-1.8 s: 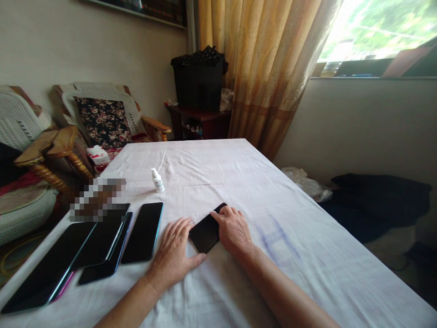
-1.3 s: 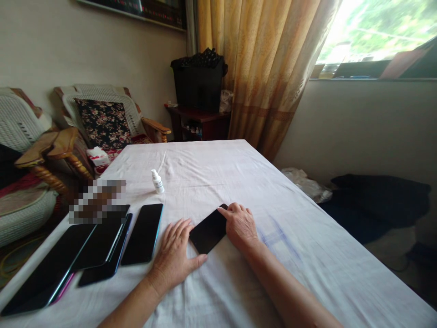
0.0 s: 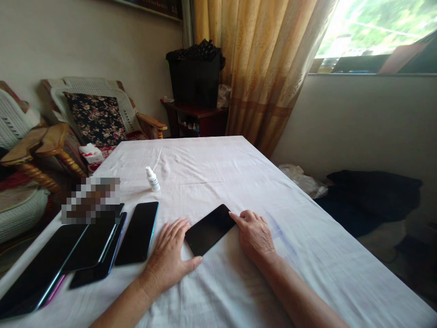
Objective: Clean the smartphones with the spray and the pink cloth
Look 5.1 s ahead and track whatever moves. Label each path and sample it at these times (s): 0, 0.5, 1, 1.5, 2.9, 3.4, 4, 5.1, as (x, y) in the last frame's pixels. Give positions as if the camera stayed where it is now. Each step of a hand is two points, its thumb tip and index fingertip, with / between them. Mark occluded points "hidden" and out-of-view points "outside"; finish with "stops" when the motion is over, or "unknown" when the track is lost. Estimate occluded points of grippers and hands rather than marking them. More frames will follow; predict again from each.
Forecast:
small pink cloth: (230, 213) (226, 224) (222, 228) (232, 218) (229, 223) (221, 210) (229, 221) (218, 235)
right hand: (242, 224)/(228, 214) (242, 238)/(225, 223) (238, 240)/(221, 225) (244, 231)/(231, 218) (242, 234)/(227, 223) (230, 216)/(220, 210) (237, 229)/(226, 223) (233, 251)/(216, 235)

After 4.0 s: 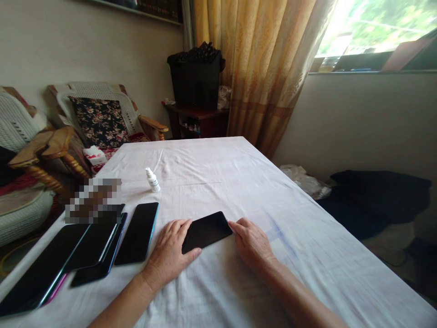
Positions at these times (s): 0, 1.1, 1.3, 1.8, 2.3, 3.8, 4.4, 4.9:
small pink cloth: (229, 222) (218, 236) (218, 235) (210, 243) (213, 224) (216, 244) (219, 247) (224, 240)
left hand: (196, 246)/(194, 221) (186, 255)/(186, 226) (195, 258)/(190, 229) (191, 253)/(193, 233) (194, 253)/(194, 245) (202, 258)/(204, 240) (207, 260)/(206, 243) (200, 241)/(209, 211)
right hand: (236, 230)/(226, 224) (233, 252)/(216, 236) (232, 250)/(216, 234) (223, 257)/(207, 243) (226, 233)/(211, 224) (232, 253)/(214, 247) (235, 255)/(217, 247) (240, 250)/(222, 241)

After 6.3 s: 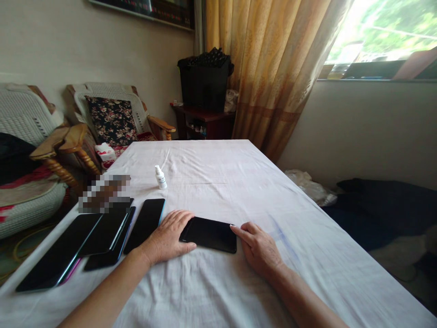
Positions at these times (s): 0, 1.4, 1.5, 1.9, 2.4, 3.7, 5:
black smartphone: (209, 234) (208, 229) (208, 229) (208, 231) (206, 231) (208, 231) (211, 222)
small pink cloth: (231, 226) (230, 231) (227, 235) (233, 227) (226, 215) (223, 222) (230, 212)
left hand: (191, 242)/(195, 218) (195, 241)/(192, 218) (196, 240)/(192, 219) (197, 252)/(193, 224) (191, 257)/(194, 228) (200, 257)/(196, 231) (204, 244)/(199, 232)
right hand: (244, 237)/(230, 228) (244, 244)/(229, 232) (243, 247)/(227, 234) (245, 240)/(230, 227) (236, 225)/(223, 216) (234, 232)/(220, 223) (235, 216)/(229, 212)

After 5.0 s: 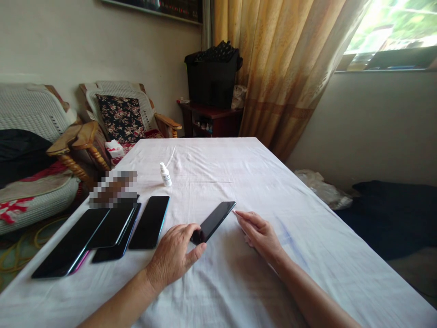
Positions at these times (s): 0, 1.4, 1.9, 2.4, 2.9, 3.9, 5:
black smartphone: (214, 222) (205, 215) (205, 215) (206, 213) (206, 215) (205, 216) (195, 219)
small pink cloth: (234, 212) (224, 192) (216, 198) (204, 208) (214, 201) (192, 223) (213, 197)
left hand: (206, 244)/(202, 232) (193, 233)/(194, 226) (192, 233)/(192, 227) (193, 233)/(193, 227) (189, 236)/(190, 232) (191, 236)/(190, 234) (196, 222)/(199, 214)
right hand: (239, 217)/(234, 213) (231, 197)/(223, 192) (223, 205)/(215, 198) (214, 217)/(203, 208) (222, 210)/(212, 202) (205, 231)/(192, 222) (220, 208)/(213, 196)

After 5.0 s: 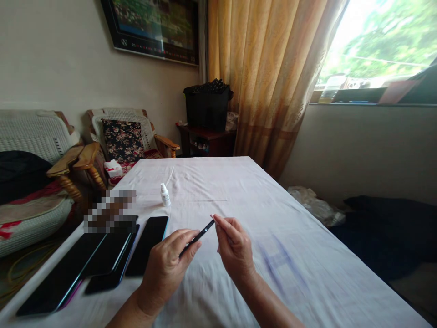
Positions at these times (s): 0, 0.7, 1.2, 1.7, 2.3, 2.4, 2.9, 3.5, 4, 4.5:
black smartphone: (196, 238) (193, 239) (193, 239) (200, 237) (199, 241) (199, 241) (183, 245) (188, 247) (194, 249) (197, 247)
small pink cloth: (212, 216) (209, 221) (207, 222) (215, 226) (215, 229) (214, 230) (214, 229) (210, 230) (203, 236) (221, 223)
left hand: (198, 241)/(200, 233) (197, 239)/(200, 232) (197, 238)/(200, 231) (204, 236)/(205, 231) (206, 238)/(207, 234) (203, 238)/(203, 234) (165, 251)/(164, 244) (169, 254)/(172, 250) (177, 258)/(180, 252) (180, 260)/(183, 253)
right hand: (220, 226)/(212, 215) (218, 233)/(207, 220) (219, 236)/(207, 221) (222, 236)/(214, 225) (222, 240)/(214, 230) (222, 240)/(214, 230) (222, 239)/(214, 228) (218, 241)/(210, 229) (211, 248)/(201, 236) (228, 234)/(219, 224)

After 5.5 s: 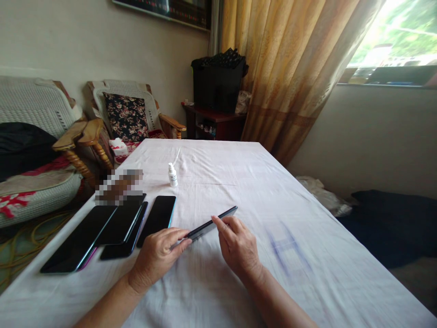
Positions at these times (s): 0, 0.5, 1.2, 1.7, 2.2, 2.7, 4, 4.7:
black smartphone: (206, 228) (207, 225) (208, 222) (214, 219) (218, 216) (213, 217) (205, 228) (208, 226)
small pink cloth: (212, 217) (220, 212) (217, 210) (227, 204) (234, 196) (215, 201) (232, 213) (236, 213)
left hand: (188, 239)/(190, 234) (189, 239)/(190, 233) (197, 228)/(200, 224) (209, 214)/(211, 211) (216, 217)/(216, 211) (211, 219)/(212, 214) (214, 205)/(209, 213) (200, 241)/(198, 214)
right hand: (223, 228)/(212, 217) (229, 224)/(218, 211) (227, 224)/(217, 210) (234, 217)/(226, 201) (244, 212)/(233, 196) (226, 214)/(214, 200) (241, 219)/(232, 214) (244, 217)/(236, 214)

